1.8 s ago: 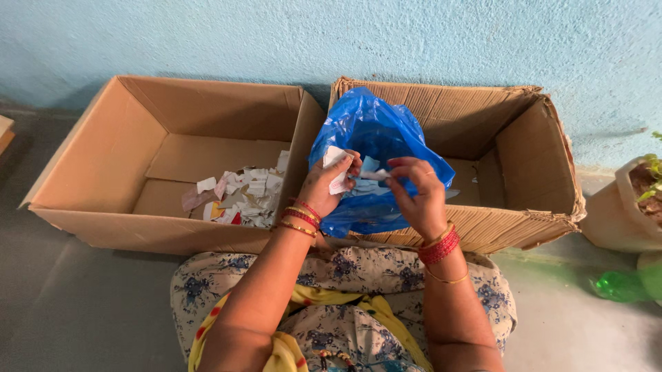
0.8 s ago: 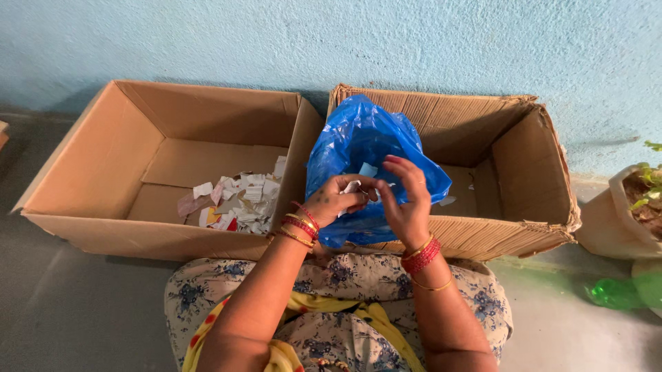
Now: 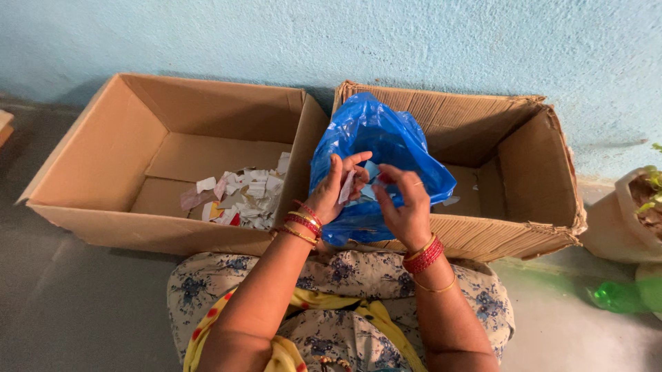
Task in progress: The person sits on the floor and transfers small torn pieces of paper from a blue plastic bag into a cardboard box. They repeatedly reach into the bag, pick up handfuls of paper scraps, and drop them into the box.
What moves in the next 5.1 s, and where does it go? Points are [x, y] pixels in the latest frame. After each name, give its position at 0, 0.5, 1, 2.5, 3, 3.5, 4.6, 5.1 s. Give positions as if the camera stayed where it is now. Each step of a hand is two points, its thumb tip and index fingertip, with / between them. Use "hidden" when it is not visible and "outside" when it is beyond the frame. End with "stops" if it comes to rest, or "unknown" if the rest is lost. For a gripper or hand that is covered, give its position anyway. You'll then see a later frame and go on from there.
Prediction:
small bunch of white paper scraps: [348, 187] [362, 189] [364, 181] stops
handful of white and yellow paper scraps: [257, 196] [257, 196] [257, 196] [257, 196] [270, 199] [265, 186] [272, 207] [265, 177]
left hand: [331, 153]/[371, 155] [337, 168]/[376, 153] [320, 161]/[338, 152] [276, 198]/[287, 174] [279, 228]/[301, 203] [277, 204]/[288, 175] [284, 248]/[292, 229] [274, 194]/[271, 178]
right hand: [377, 189]/[382, 166] [351, 204]/[356, 181] [388, 180]/[391, 168] [373, 187]/[371, 179] [371, 184]/[371, 177] [371, 184]/[372, 179] [369, 185]/[373, 181] [373, 186]/[377, 184]

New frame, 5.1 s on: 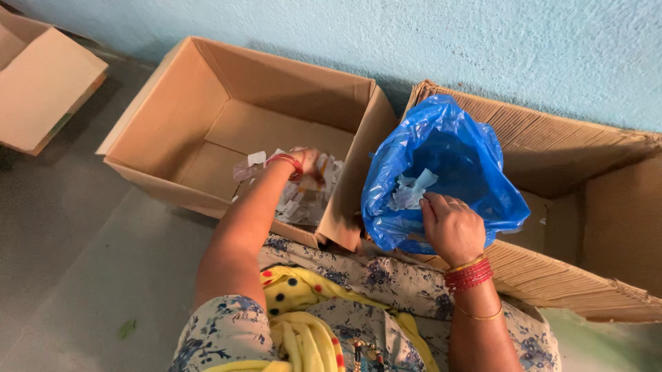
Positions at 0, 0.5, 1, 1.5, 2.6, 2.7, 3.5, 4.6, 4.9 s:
handful of white and yellow paper scraps: [313, 170] [289, 136] [376, 163] [419, 174] [429, 188] [431, 192] [430, 197] [433, 200] [428, 198]
left hand: [317, 186]/[317, 168] [279, 122]/[273, 115] [370, 147]/[366, 135] [421, 164]/[418, 153] [434, 183]/[435, 169] [436, 188]/[438, 174] [438, 193]/[437, 176] [436, 204]/[447, 179] [434, 192]/[441, 176]
right hand: [423, 201]/[428, 199] [422, 204]/[428, 202] [411, 206]/[417, 190] [425, 200]/[432, 189] [461, 193]/[473, 178] [458, 192]/[467, 180] [465, 192]/[479, 180] [450, 196]/[456, 185] [427, 213]/[447, 185]

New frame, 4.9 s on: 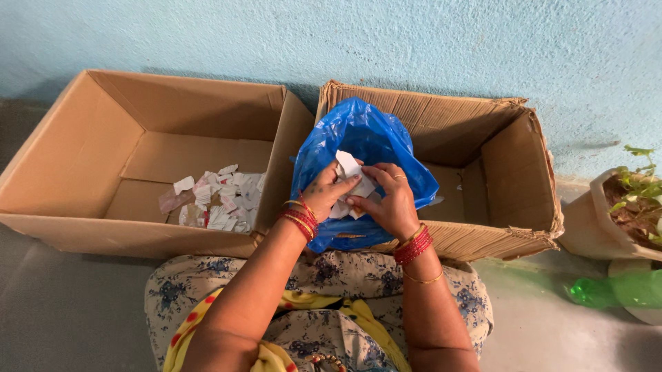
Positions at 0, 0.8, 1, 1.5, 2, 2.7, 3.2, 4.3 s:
left hand: [357, 179]/[360, 163] [354, 184]/[361, 169] [350, 182]/[359, 168] [359, 177]/[361, 170] [356, 173]/[357, 174] [347, 168]/[352, 170] [355, 184]/[358, 166] [363, 193]/[363, 166]
right hand: [353, 199]/[365, 170] [393, 170]/[389, 162] [384, 175]/[381, 169] [375, 181]/[377, 169] [373, 182]/[376, 175] [357, 196]/[370, 184] [369, 186]/[377, 170] [377, 177]/[384, 168]

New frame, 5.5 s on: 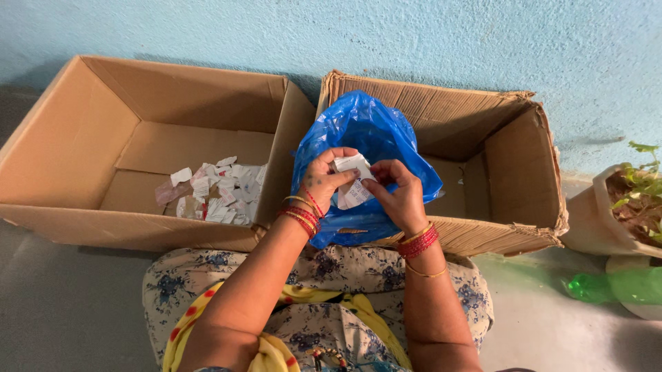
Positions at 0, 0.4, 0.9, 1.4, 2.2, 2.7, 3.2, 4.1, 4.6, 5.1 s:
left hand: [356, 172]/[355, 154] [352, 169]/[353, 150] [355, 171]/[359, 154] [357, 172]/[358, 149] [357, 178]/[364, 163] [360, 179]/[364, 155] [355, 164]/[355, 162] [344, 153]/[343, 139] [254, 134]/[254, 128] [247, 191]/[259, 158]
right hand: [366, 182]/[376, 170] [401, 159]/[407, 155] [365, 182]/[372, 165] [378, 168]/[382, 165] [389, 162]/[397, 147] [395, 161]/[407, 148] [396, 159]/[401, 158] [414, 154]/[422, 145] [389, 171]/[390, 168] [377, 170]/[381, 164]

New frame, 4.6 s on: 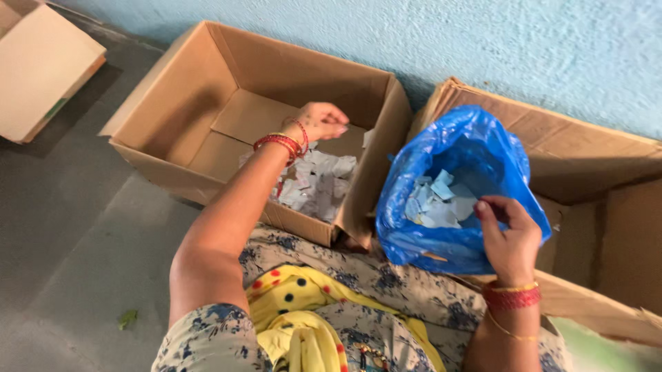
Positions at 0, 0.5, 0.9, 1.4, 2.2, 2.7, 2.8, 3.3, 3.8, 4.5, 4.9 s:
handful of white and pink paper scraps: [319, 184] [319, 184] [320, 177] [317, 185] [317, 201] [319, 191] [317, 181] [298, 175] [301, 165] [483, 198] [535, 204]
left hand: [344, 130]/[345, 123] [316, 181]/[334, 151] [313, 196]/[341, 161] [312, 209]/[342, 179] [322, 209]/[328, 202] [321, 187]/[324, 184] [314, 169]/[316, 167] [297, 152]/[309, 143] [291, 146]/[282, 132] [432, 159]/[436, 144] [462, 173]/[479, 162]
right hand: [483, 205]/[485, 201] [470, 200]/[477, 195] [463, 197]/[470, 191] [463, 198]/[468, 191] [465, 197]/[471, 190] [471, 193]/[476, 187] [469, 193]/[475, 188] [468, 198]/[474, 191] [466, 200]/[473, 195] [508, 193]/[496, 171] [487, 187]/[497, 165]

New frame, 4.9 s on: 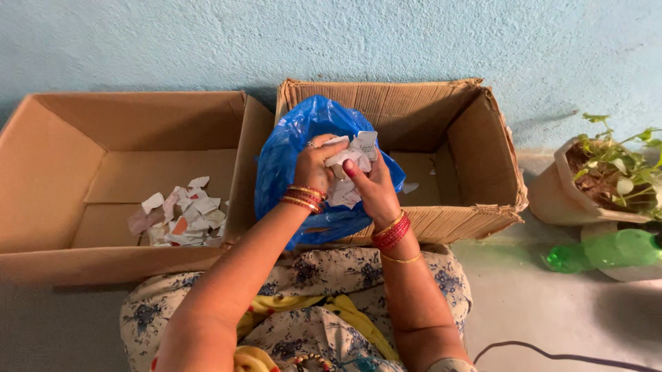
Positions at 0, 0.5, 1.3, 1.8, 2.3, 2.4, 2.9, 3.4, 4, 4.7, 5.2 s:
handful of white and pink paper scraps: [350, 167] [353, 172] [340, 168] [327, 161] [335, 169] [338, 174] [343, 180] [335, 177] [341, 174] [339, 176] [343, 181]
left hand: [335, 158]/[345, 143] [330, 162]/[349, 146] [337, 169]/[343, 158] [323, 160]/[331, 154] [333, 171]/[340, 161] [337, 178]/[343, 167] [345, 190]/[345, 175] [337, 179]/[340, 164] [336, 175]/[339, 162] [340, 175]/[343, 161] [341, 180]/[344, 167]
right hand: [349, 163]/[354, 141] [348, 170]/[356, 147] [370, 157]/[360, 146] [370, 157]/[365, 153] [367, 156]/[366, 150] [362, 161]/[362, 156] [364, 159]/[365, 156] [371, 157]/[374, 145] [372, 156]/[373, 148] [361, 160]/[363, 159] [380, 156]/[379, 156]

